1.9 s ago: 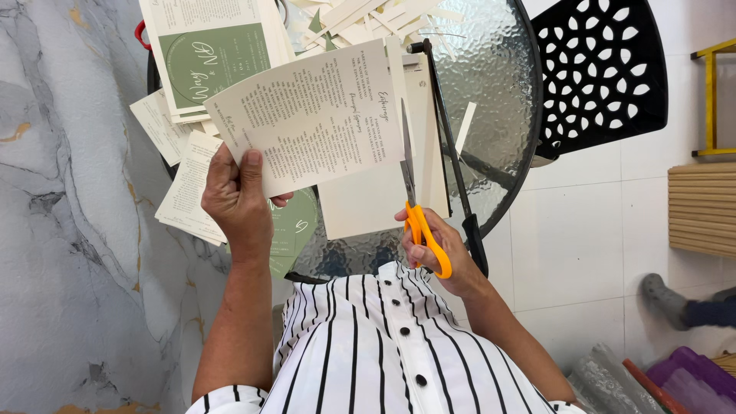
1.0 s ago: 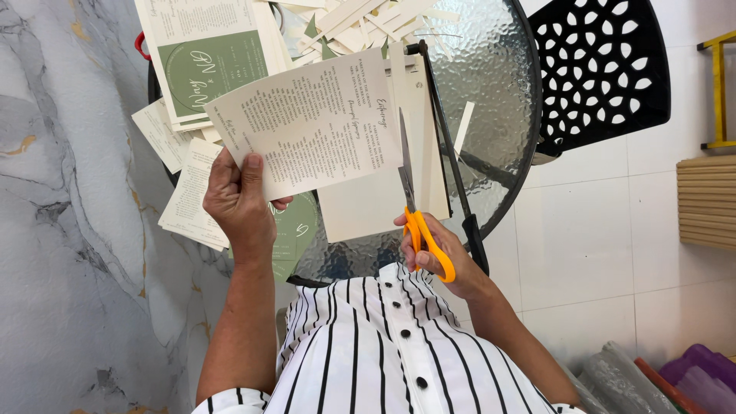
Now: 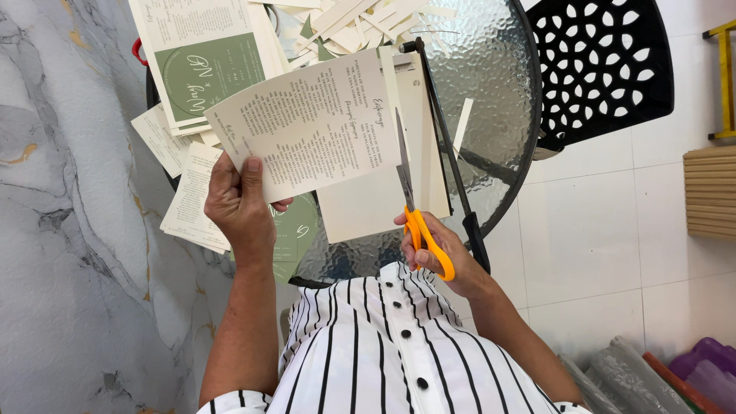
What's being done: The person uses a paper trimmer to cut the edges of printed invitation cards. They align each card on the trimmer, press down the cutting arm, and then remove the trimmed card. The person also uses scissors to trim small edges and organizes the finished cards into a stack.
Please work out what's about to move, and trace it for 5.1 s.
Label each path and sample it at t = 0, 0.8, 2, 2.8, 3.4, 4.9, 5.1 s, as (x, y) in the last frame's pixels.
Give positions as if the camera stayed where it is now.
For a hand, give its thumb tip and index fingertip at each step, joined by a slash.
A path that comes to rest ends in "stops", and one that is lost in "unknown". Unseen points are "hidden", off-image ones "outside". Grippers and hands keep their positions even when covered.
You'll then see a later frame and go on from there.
orange-handled scissors: (413, 213) (415, 213) (415, 210) (415, 211) (415, 213) (460, 130) (471, 141)
cream printed entourage card: (306, 125) (309, 125) (312, 119) (317, 119) (318, 122) (381, 204) (367, 190)
left hand: (249, 158)/(247, 145) (252, 157)/(250, 145) (254, 154)/(252, 142) (259, 154)/(256, 141) (260, 153)/(258, 142) (351, 210)/(348, 188) (340, 200)/(334, 183)
right hand: (413, 258)/(400, 221) (415, 257)/(401, 222) (410, 254)/(405, 220) (407, 255)/(405, 221) (404, 255)/(403, 225) (427, 169)/(443, 142) (441, 175)/(449, 154)

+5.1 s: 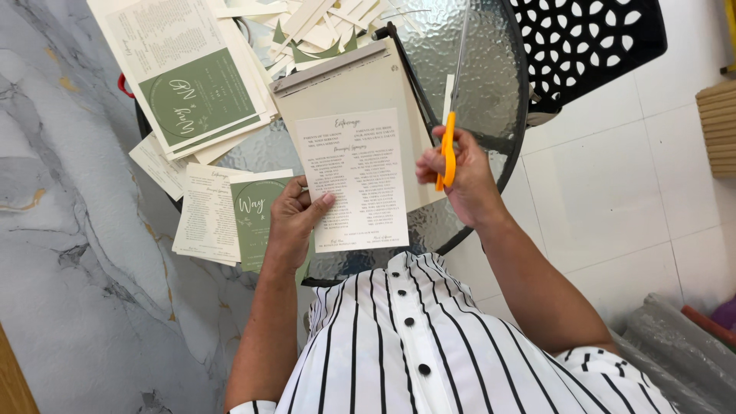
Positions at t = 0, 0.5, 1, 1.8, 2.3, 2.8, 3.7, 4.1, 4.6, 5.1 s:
orange-handled scissors: (452, 115) (411, 190) (398, 208) (396, 215) (541, 117) (509, 147) (500, 133) (497, 115) stops
cream printed entourage card: (353, 179) (312, 152) (302, 152) (192, 181) (191, 231) (212, 214) (207, 219) stops
narrow cream paper strip: hidden (364, 140) (364, 140) (364, 140) (364, 140) (364, 140) (364, 145) (378, 178) (375, 199) (375, 217)
narrow cream paper strip: (447, 98) (447, 98) (447, 98) (447, 98) (447, 98) (447, 98) (447, 98) (447, 98) (463, 107) (449, 155)
left hand: (332, 195)/(324, 179) (296, 177)/(283, 168) (285, 177)/(272, 168) (181, 207)/(157, 199) (159, 246)/(148, 229) (183, 221)/(173, 210) (371, 167)/(374, 146) (375, 191)/(377, 179) (379, 231)/(386, 204) (380, 227)/(381, 225)
right hand: (427, 154)/(433, 132) (403, 228)/(400, 202) (399, 241)/(390, 219) (402, 253)/(396, 219) (512, 142)/(530, 125) (486, 174)/(513, 157) (488, 166)/(511, 137) (488, 151)/(499, 122) (444, 137)/(457, 130) (459, 181)/(463, 174)

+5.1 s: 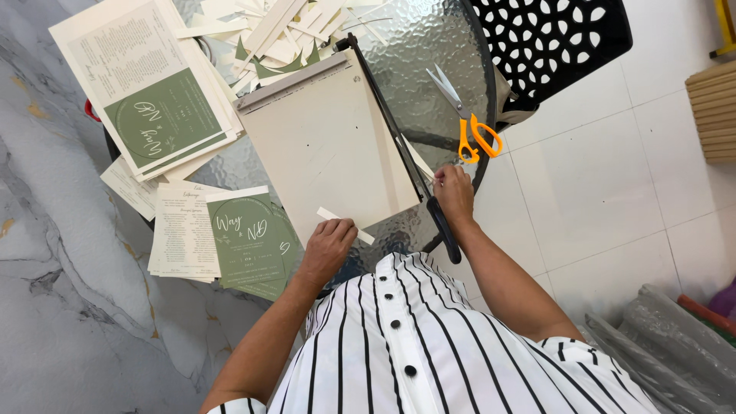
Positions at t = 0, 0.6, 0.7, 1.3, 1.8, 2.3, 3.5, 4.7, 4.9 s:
narrow cream paper strip: (346, 225) (345, 228) (342, 221) (358, 139) (265, 35) hidden hidden hidden hidden
narrow cream paper strip: (419, 160) (422, 161) (432, 153) (366, 141) (271, 38) hidden hidden hidden hidden
green and cream invitation sheet: (146, 87) (146, 87) (146, 87) (146, 87) (146, 87) (141, 90) (114, 88) (300, 161) (306, 166)
left hand: (353, 235)/(354, 233) (353, 231)/(356, 230) (351, 225)/(353, 223) (377, 163)/(370, 146) (291, 43)/(265, 36) (211, 141)/(212, 120) (171, 127)/(154, 92) (296, 190)/(300, 171) (344, 180)/(327, 139)
right hand: (434, 183)/(438, 177) (435, 185)/(441, 181) (437, 181)/(443, 177) (379, 186)/(386, 179) (392, 186)/(392, 181) (390, 189)/(392, 180) (396, 197)/(396, 192) (438, 208)/(431, 226) (442, 207)/(435, 226)

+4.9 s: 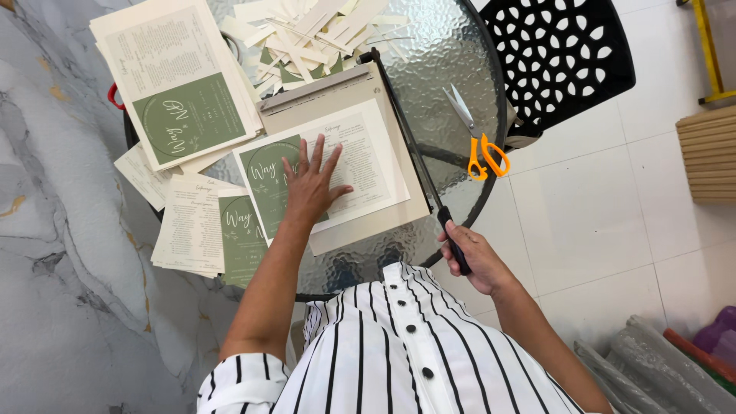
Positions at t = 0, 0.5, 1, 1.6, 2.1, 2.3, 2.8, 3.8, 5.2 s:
green and cream invitation sheet: (321, 170) (340, 159) (347, 150) (348, 147) (348, 147) (348, 148) (348, 148) (349, 147) (341, 149)
left hand: (353, 187)/(341, 147) (374, 181)/(364, 140) (380, 172)/(370, 131) stops
right hand: (448, 221)/(440, 238) (463, 208)/(445, 227) (460, 212)/(445, 228) (459, 214)/(445, 228) (455, 217)/(442, 230) (453, 219)/(440, 232) (449, 219)/(439, 231) (442, 220)/(436, 237) (430, 224)/(428, 238)

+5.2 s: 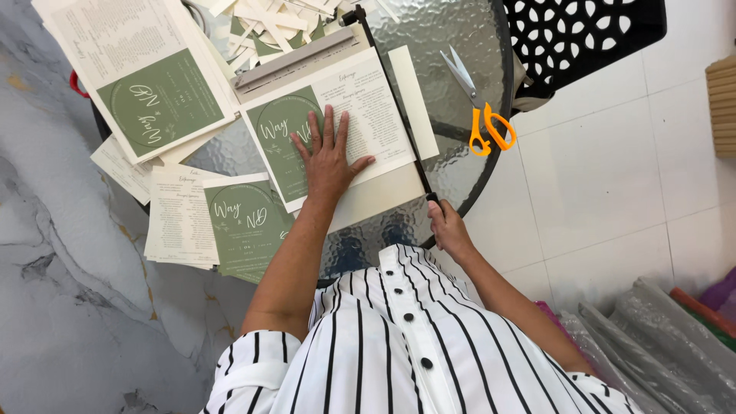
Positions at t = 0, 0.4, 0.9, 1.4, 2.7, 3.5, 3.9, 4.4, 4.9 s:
green and cream invitation sheet: (329, 129) (327, 133) (347, 135) (389, 109) (391, 105) (392, 101) (393, 101) (392, 100) (362, 117)
left hand: (375, 161)/(347, 113) (373, 162)/(345, 115) (334, 194)/(321, 150) (377, 166)/(364, 121) (380, 162)/(367, 118) (381, 161)/(367, 118) (381, 162)/(369, 118) (381, 162)/(367, 119) (379, 164)/(371, 125)
right hand: (432, 202)/(429, 216) (452, 198)/(440, 217) (458, 193)/(441, 214) (454, 198)/(440, 215) (451, 203)/(437, 216) (449, 198)/(438, 218) (446, 201)/(437, 221) (440, 203)/(433, 221) (432, 202)/(428, 217)

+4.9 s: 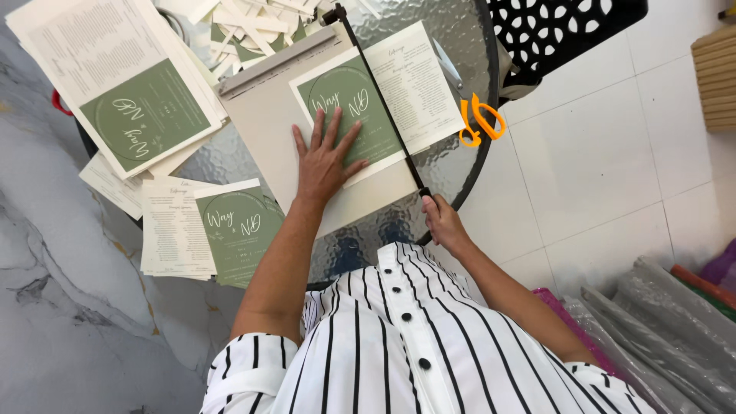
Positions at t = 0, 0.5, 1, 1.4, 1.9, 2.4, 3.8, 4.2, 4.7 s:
green and cream invitation sheet: (350, 116) (332, 150) (341, 135) (341, 130) stops
left hand: (370, 162)/(360, 124) (339, 172)/(335, 149) (358, 154)/(346, 122) (356, 150)/(346, 119) (355, 149)/(346, 117) (356, 149)/(347, 117) stops
right hand: (426, 197)/(424, 212) (444, 191)/(432, 212) (440, 195)/(429, 212) (440, 196)/(429, 212) (439, 197)/(429, 212) (439, 194)/(428, 212) (430, 192)/(424, 210) (440, 190)/(431, 212) (438, 191)/(430, 213)

